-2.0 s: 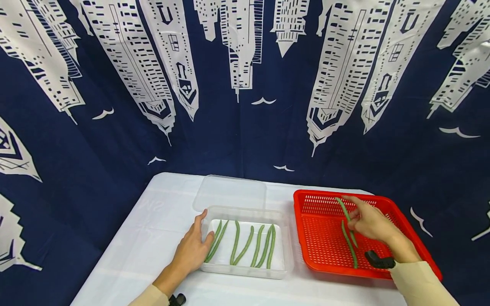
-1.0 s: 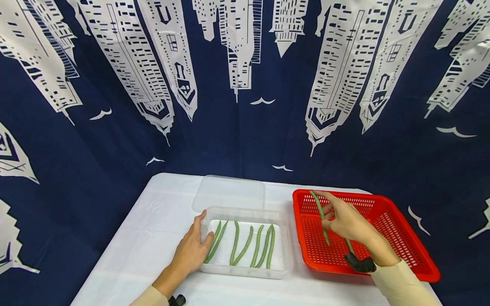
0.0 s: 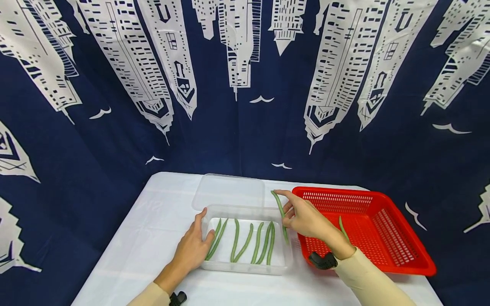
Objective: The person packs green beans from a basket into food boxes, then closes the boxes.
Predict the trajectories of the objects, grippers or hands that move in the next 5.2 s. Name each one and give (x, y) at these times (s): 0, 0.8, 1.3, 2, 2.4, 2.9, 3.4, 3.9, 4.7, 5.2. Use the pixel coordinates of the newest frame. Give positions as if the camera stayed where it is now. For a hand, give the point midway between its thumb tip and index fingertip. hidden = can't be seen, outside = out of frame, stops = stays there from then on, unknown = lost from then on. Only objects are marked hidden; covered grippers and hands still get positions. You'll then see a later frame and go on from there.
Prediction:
green bean: (283, 215) (263, 218) (257, 218) (241, 223) (233, 230) (226, 239) stops
right hand: (284, 206) (264, 209) (259, 210) (245, 215) (236, 219) (236, 226) (252, 216) (290, 201) (337, 215) (345, 230)

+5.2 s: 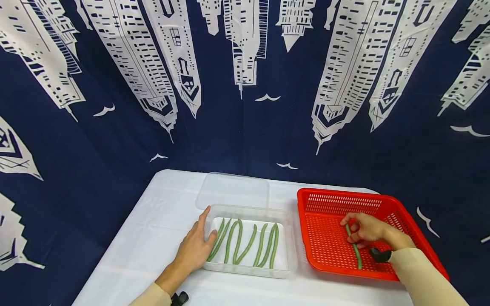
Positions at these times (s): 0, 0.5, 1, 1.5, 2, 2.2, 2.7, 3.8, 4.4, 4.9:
green bean: (354, 245) (353, 243) (348, 228) (337, 221) (323, 217) (317, 219) (297, 225) (287, 243) (283, 247) (283, 247)
right hand: (352, 234) (353, 231) (348, 216) (336, 206) (322, 204) (317, 205) (298, 210) (286, 229) (290, 231) (290, 230)

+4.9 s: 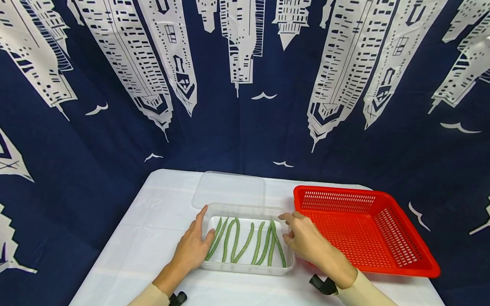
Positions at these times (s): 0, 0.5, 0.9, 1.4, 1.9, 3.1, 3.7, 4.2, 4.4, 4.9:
translucent plastic box lid: (230, 191) (230, 191) (230, 191) (230, 191) (230, 191) (235, 187) (235, 177) (241, 178) (242, 183) (246, 206)
left hand: (216, 217) (216, 217) (217, 216) (212, 200) (208, 183) (211, 179) (203, 170) (205, 176) (206, 183) (209, 211)
right hand: (287, 228) (292, 223) (294, 216) (287, 199) (273, 189) (272, 184) (278, 173) (292, 178) (294, 188) (298, 210)

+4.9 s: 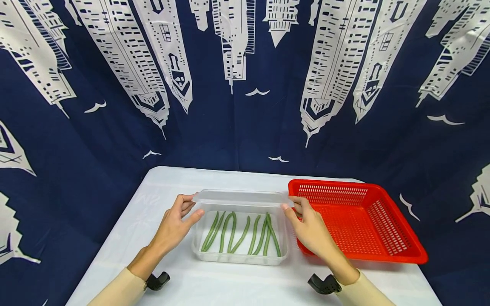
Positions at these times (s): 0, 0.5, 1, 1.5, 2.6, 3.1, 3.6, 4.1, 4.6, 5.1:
translucent plastic box lid: (241, 199) (245, 216) (244, 223) (246, 223) (244, 224) stops
left hand: (205, 205) (211, 225) (219, 231) (221, 227) (207, 223) (204, 225) (205, 222) (226, 208) (227, 209) (232, 212)
right hand: (291, 202) (288, 226) (276, 239) (282, 239) (275, 243) (273, 243) (273, 239) (272, 213) (271, 212) (269, 215)

